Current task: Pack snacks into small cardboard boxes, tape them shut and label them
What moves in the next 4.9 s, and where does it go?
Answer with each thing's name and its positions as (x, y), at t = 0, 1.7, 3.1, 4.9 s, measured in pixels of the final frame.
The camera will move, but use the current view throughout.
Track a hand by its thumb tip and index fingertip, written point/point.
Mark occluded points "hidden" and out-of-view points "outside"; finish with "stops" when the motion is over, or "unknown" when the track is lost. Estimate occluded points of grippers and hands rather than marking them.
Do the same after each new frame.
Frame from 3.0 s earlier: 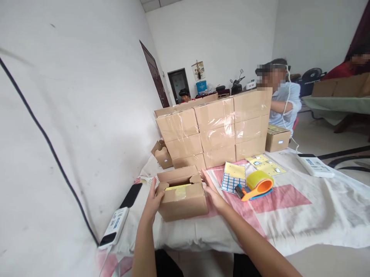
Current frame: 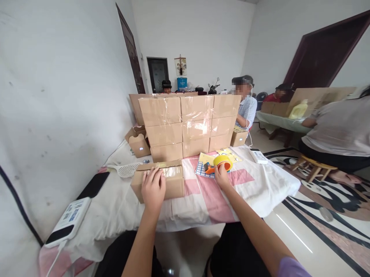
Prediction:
tape dispenser with yellow roll: (220, 165) (207, 178) (210, 176) (224, 170)
left hand: (161, 176)/(164, 171) (201, 194)/(199, 189) (203, 193)/(199, 203) (219, 212)/(215, 226)
right hand: (216, 164)/(218, 167) (212, 167)/(205, 172) (218, 168)/(210, 174) (235, 165)/(225, 164)

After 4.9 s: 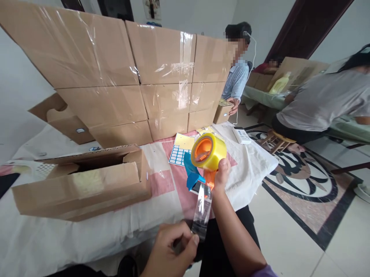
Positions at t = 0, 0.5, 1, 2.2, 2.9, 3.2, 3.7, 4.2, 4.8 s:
tape dispenser with yellow roll: (206, 160) (207, 162) (209, 164) (216, 170) (212, 170) (210, 171) (206, 175) (192, 186) (190, 180)
left hand: (196, 233)/(188, 258) (196, 240)/(186, 264) (194, 246)/(183, 270) (181, 255)/outside (165, 241)/(152, 270) (174, 227)/(173, 238) (168, 217)/(168, 200) (188, 226)/(188, 225) (182, 235)/(179, 249)

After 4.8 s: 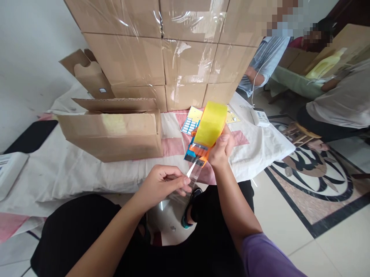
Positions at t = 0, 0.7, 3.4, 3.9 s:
tape dispenser with yellow roll: (206, 133) (204, 137) (190, 136) (185, 141)
left hand: (192, 179)/(188, 187) (191, 173)/(190, 178) (175, 163)/(173, 174) (178, 162)/(177, 168)
right hand: (224, 133)/(205, 127) (232, 121)/(215, 135) (209, 124)/(197, 126) (203, 123)/(188, 128)

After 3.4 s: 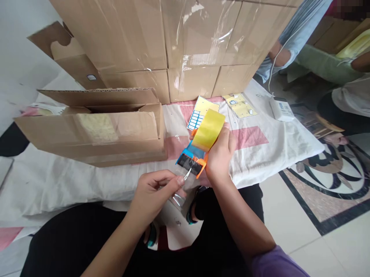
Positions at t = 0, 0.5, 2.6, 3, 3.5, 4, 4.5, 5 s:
tape dispenser with yellow roll: (202, 141) (195, 147) (230, 126) (229, 122) (232, 124) stops
strip of clear tape: (183, 191) (183, 186) (158, 178) (155, 174) (144, 183) (105, 217) (89, 185) (97, 187)
left hand: (183, 177)/(181, 192) (186, 174)/(185, 182) (161, 160)/(161, 166) (155, 157)/(158, 159) (131, 174)/(154, 174) (86, 174)/(128, 176) outside/(91, 171) (12, 169)/(95, 172)
right hand: (229, 125)/(210, 126) (220, 123)/(199, 129) (256, 117)/(237, 109) (250, 109)/(233, 115) (151, 196)/(140, 183) unknown

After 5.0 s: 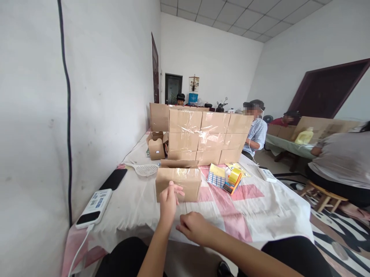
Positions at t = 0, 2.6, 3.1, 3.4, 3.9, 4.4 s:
strip of clear tape: (176, 202) (193, 188) (206, 190) (215, 191) (233, 193) (212, 154)
right hand: (178, 228)/(183, 230) (195, 192)/(193, 191) unknown

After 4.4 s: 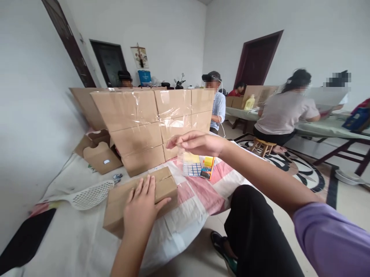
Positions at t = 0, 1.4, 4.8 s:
small cardboard box: (140, 202) (142, 204) (153, 185)
strip of clear tape: (178, 155) (161, 175) (173, 169)
left hand: (165, 196)/(152, 178) (164, 197)/(163, 182) (168, 192)/(171, 174)
right hand: (179, 151)/(183, 155) (158, 178)/(160, 165) (191, 165)/(189, 164)

